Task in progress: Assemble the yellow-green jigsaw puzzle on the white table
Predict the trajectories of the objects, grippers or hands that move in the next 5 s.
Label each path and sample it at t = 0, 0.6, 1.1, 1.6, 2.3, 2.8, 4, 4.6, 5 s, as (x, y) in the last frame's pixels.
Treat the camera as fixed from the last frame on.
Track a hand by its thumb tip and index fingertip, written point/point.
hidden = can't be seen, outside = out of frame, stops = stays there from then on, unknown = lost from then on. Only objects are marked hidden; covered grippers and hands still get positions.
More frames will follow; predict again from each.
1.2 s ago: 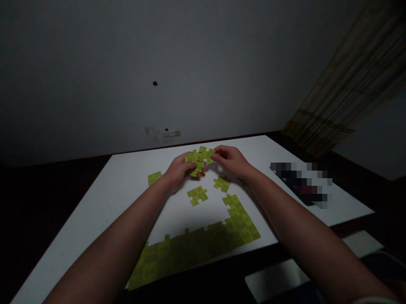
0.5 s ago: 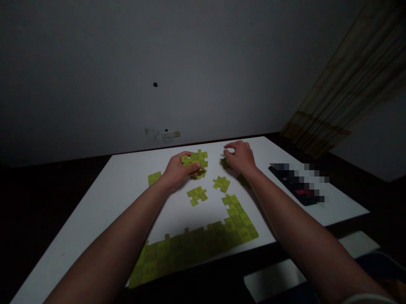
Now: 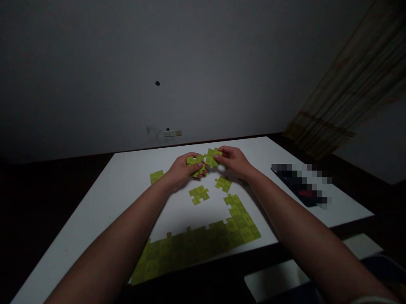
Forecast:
yellow-green puzzle piece: (213, 157) (213, 159) (227, 163) hidden hidden hidden hidden hidden hidden
yellow-green puzzle piece: hidden hidden hidden (208, 165) (208, 163) (218, 162) hidden hidden hidden
yellow-green puzzle piece: hidden hidden hidden hidden hidden hidden (206, 162) (227, 162) hidden
left hand: (206, 165)/(202, 159) (203, 161)/(200, 156) (202, 168)/(201, 157) (205, 169)/(201, 160) (203, 161)/(201, 159) (198, 168)/(202, 159) (198, 168)/(202, 158) (202, 166)/(200, 155) (206, 165)/(202, 162)
right hand: (212, 156)/(215, 158) (214, 156)/(211, 154) (230, 153)/(228, 152) (208, 161)/(210, 164) (211, 160)/(207, 155) (220, 155)/(215, 156) (207, 164)/(210, 162) (230, 151)/(228, 153) (207, 166)/(207, 167)

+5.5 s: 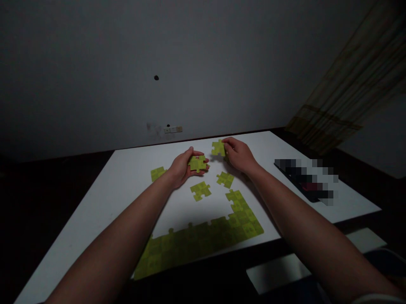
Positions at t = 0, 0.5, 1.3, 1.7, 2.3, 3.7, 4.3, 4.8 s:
yellow-green puzzle piece: (219, 149) (223, 152) (229, 158) hidden hidden hidden hidden hidden
left hand: (195, 148)/(202, 155) (206, 165)/(204, 158) (206, 160)/(200, 162) (204, 163)/(203, 162) (204, 174)/(209, 173) stops
right hand: (225, 144)/(219, 145) (214, 153)/(211, 153) (238, 151)/(235, 151) (223, 153)/(219, 154) (219, 159)/(214, 160) (217, 160)/(215, 161) (215, 162)/(214, 163) (214, 163)/(213, 165)

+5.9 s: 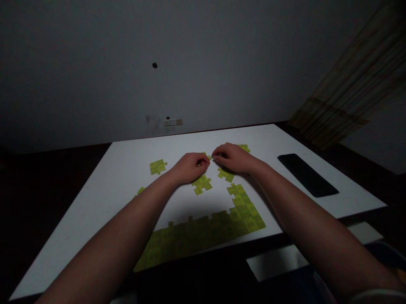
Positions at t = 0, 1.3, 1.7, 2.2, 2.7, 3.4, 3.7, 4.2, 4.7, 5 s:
stack of yellow-green puzzle pieces: (207, 157) (203, 159) (203, 161) (204, 160) (204, 159) (205, 160) (204, 159) (203, 157) (202, 156) (198, 152)
yellow-green puzzle piece with blue reverse: hidden hidden hidden hidden hidden (234, 152) (227, 151) (208, 158) stops
left hand: (205, 167)/(209, 167) (205, 167)/(204, 152) (204, 168)/(207, 151) (204, 167)/(210, 151) (205, 166)/(210, 152) (204, 166)/(209, 154) (204, 166)/(209, 154) (203, 159)/(205, 147) (202, 155)/(202, 147) (197, 152)/(197, 144)
right hand: (215, 158)/(212, 160) (215, 157)/(212, 159) (215, 157)/(211, 159) (215, 157)/(211, 159) (214, 157)/(211, 158) (244, 143)/(253, 142) (228, 140)/(228, 137) (213, 159)/(207, 153) (214, 157)/(208, 154) (216, 156)/(208, 153)

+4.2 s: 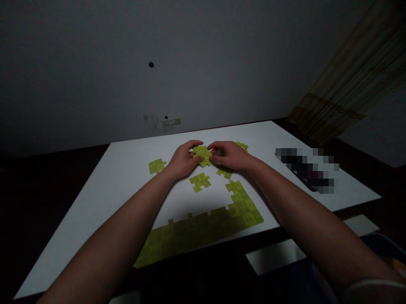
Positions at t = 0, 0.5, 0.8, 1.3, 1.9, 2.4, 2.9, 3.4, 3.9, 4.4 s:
stack of yellow-green puzzle pieces: (201, 155) (200, 154) (196, 151) (195, 152) (193, 152) (196, 154) (194, 155) (197, 158) stops
yellow-green puzzle piece with blue reverse: (207, 156) (206, 157) (207, 156) (207, 155) (208, 157) (208, 158) (209, 157) (216, 150) (215, 154) (213, 155)
left hand: (202, 157)/(203, 145) (200, 154)/(200, 146) (195, 150)/(195, 143) (195, 152)/(196, 144) (192, 150)/(194, 141) (197, 155)/(200, 146) (193, 153)/(197, 144) (193, 157)/(198, 146) (187, 157)/(192, 147) (191, 159)/(197, 151)
right hand: (212, 157)/(205, 152) (212, 155)/(206, 152) (214, 154)/(206, 152) (214, 151)/(207, 151) (216, 154)/(207, 151) (215, 154)/(207, 152) (215, 155)/(207, 150) (222, 145)/(214, 143) (219, 148)/(214, 146) (218, 150)/(214, 148)

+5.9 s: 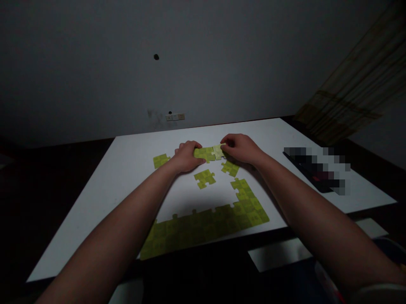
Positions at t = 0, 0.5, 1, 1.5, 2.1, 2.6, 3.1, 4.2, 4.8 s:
yellow-green puzzle piece: (205, 178) (205, 178) (205, 178) (205, 178) (205, 178) (205, 179) (216, 151) (211, 146) (210, 145)
left hand: (204, 161)/(201, 149) (203, 161)/(201, 149) (204, 161)/(201, 149) (203, 161)/(201, 150) (201, 156)/(195, 148) (199, 156)/(193, 148) (199, 158)/(195, 149) (198, 160)/(196, 153) (198, 161)/(194, 153)
right hand: (222, 147)/(221, 146) (223, 148)/(220, 147) (223, 149)/(220, 147) (221, 142)/(218, 141) (220, 148)/(218, 148) (207, 190)/(197, 175) (214, 151)/(212, 147) (215, 148)/(208, 146) (228, 177)/(234, 165)

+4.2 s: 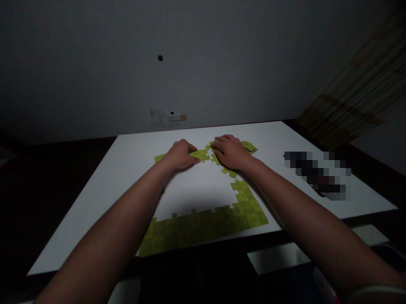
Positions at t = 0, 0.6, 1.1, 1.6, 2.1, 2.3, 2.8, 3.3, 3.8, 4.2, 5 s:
stack of yellow-green puzzle pieces: (200, 155) (199, 156) (199, 157) (198, 158) (198, 159) (199, 159) (201, 160) (202, 161) (202, 162) (202, 161) (202, 165)
yellow-green puzzle piece: (229, 171) (229, 168) (229, 169) (226, 169) (215, 153) (211, 156) (217, 155) (216, 157) (214, 161) (216, 161) (214, 164)
yellow-green puzzle piece with blue reverse: (216, 159) (216, 159) (216, 159) (216, 159) (204, 154) (203, 153) (209, 155) (225, 172) stops
right hand: (216, 149)/(209, 147) (228, 178)/(235, 167) (232, 176)/(229, 164) (227, 173)/(224, 165) (217, 151)/(213, 147) (212, 154)/(205, 150) (218, 153)/(211, 150) (218, 153)/(213, 151) (214, 159)/(212, 157) (221, 156)/(219, 152) (220, 158)/(218, 157)

